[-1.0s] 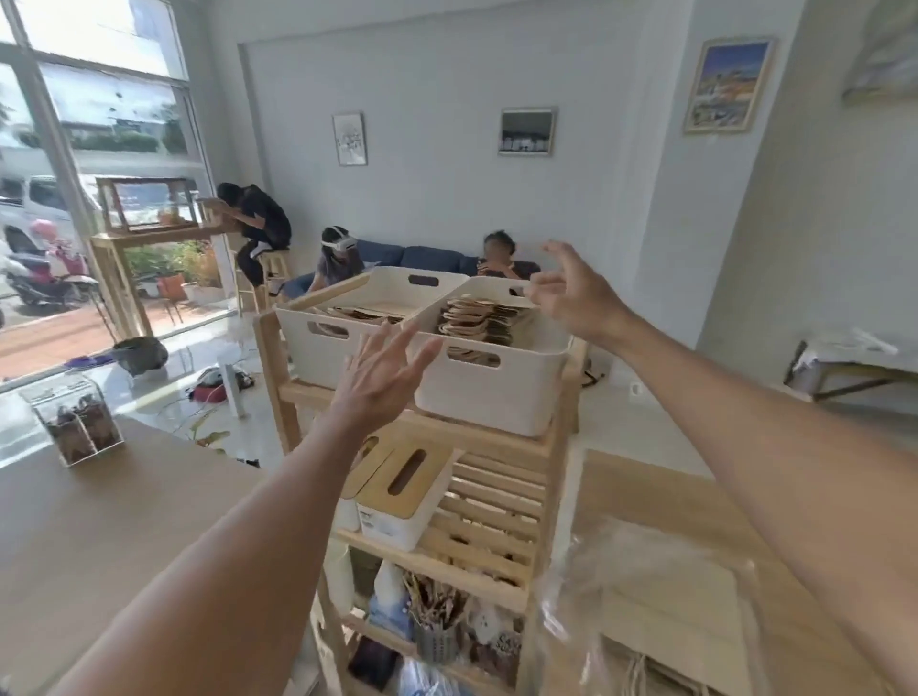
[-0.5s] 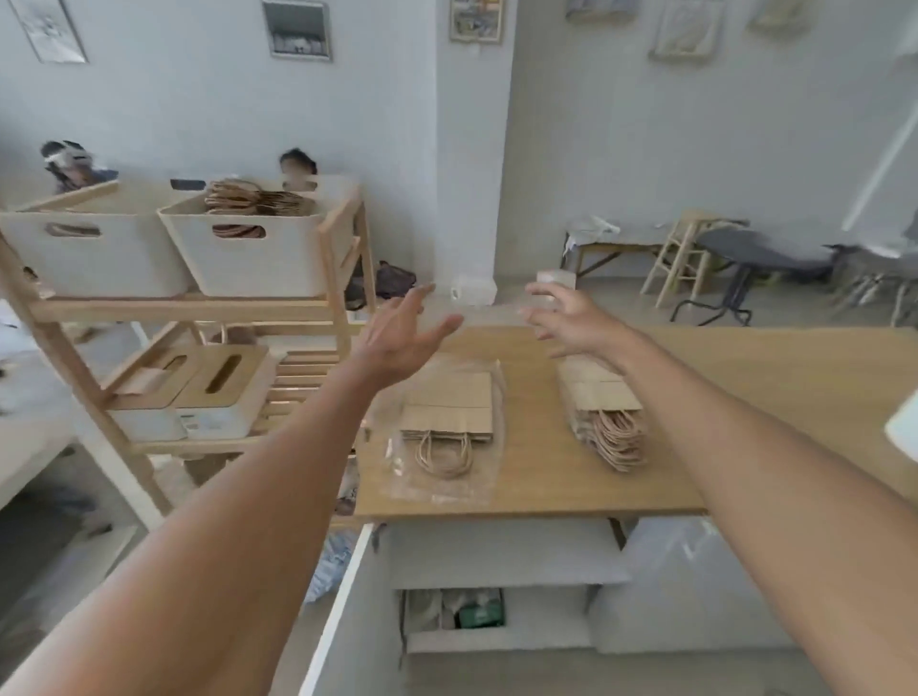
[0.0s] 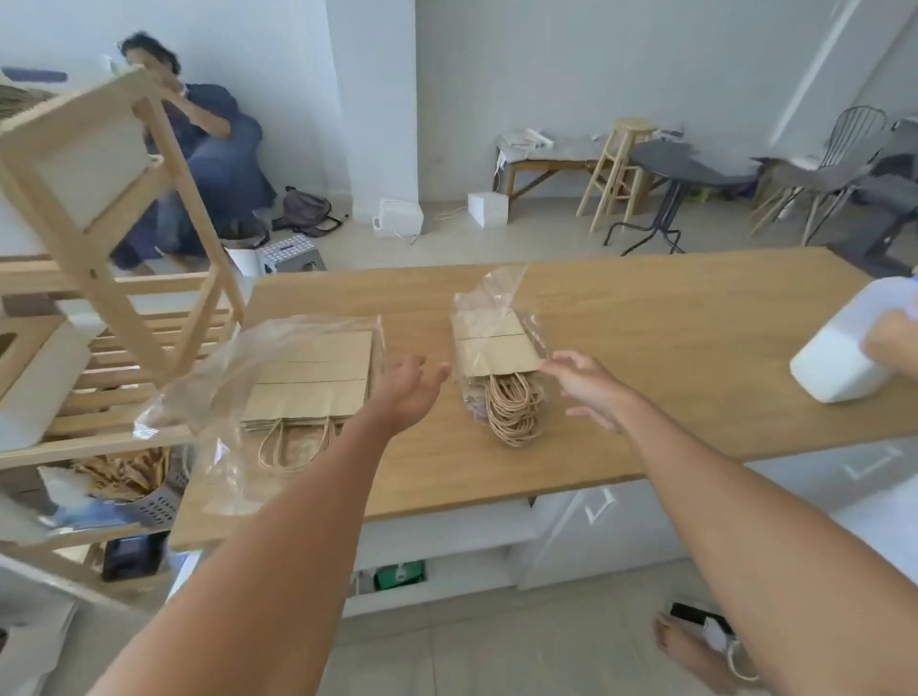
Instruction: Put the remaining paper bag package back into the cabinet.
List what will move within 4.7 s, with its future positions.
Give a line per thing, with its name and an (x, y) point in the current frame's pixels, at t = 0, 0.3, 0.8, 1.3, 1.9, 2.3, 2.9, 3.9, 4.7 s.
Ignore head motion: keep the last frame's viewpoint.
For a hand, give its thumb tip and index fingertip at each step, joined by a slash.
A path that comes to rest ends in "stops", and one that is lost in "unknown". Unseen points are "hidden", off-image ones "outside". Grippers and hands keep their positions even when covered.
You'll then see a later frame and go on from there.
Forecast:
narrow pack of small brown paper bags in plastic: (498, 359) (498, 359) (505, 375) (492, 544) (478, 636) (463, 505) (464, 522) (450, 521) (450, 521)
wide pack of large brown paper bags in plastic: (306, 390) (306, 390) (306, 390) (306, 390) (306, 390) (306, 390) (306, 390) (315, 392) (342, 561)
left hand: (448, 364)/(420, 362) (460, 358)/(450, 375) (489, 383)/(488, 399) (474, 586)/(461, 592) (461, 666)/(457, 672) (449, 516)/(445, 522) (389, 534)/(374, 528) (272, 399)/(251, 423) (266, 666)/(268, 642)
right hand: (539, 362)/(549, 357) (534, 347)/(535, 362) (533, 374)/(533, 392) (532, 553)/(537, 553) (512, 640)/(510, 650) (489, 509)/(484, 512) (470, 544)/(465, 541) (354, 391)/(360, 395) (410, 586)/(409, 565)

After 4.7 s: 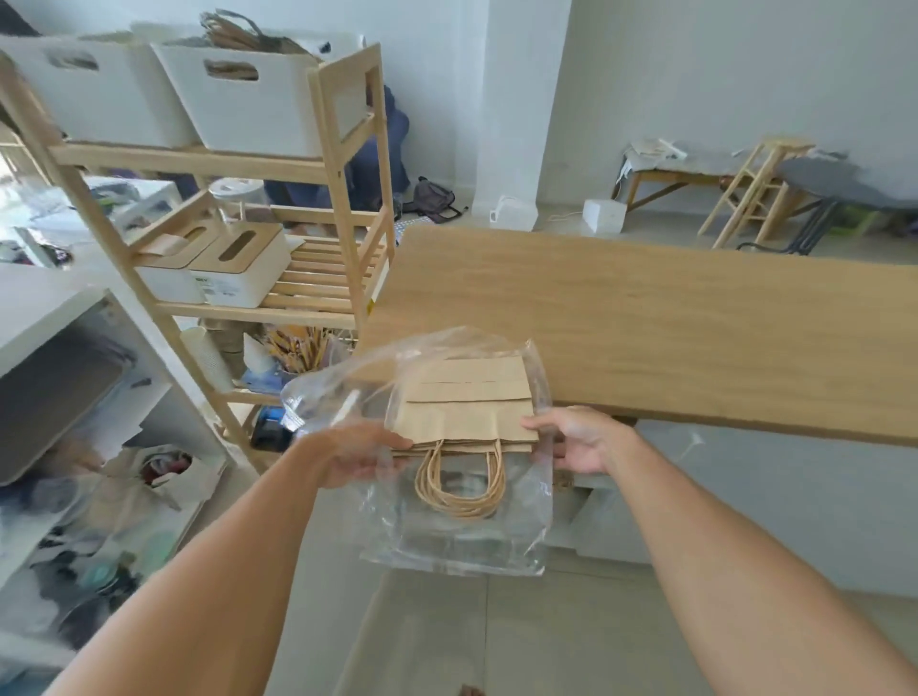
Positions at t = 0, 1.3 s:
left hand: (411, 451)/(408, 446) (430, 444)/(422, 432)
right hand: (519, 432)/(516, 426) (499, 454)/(497, 451)

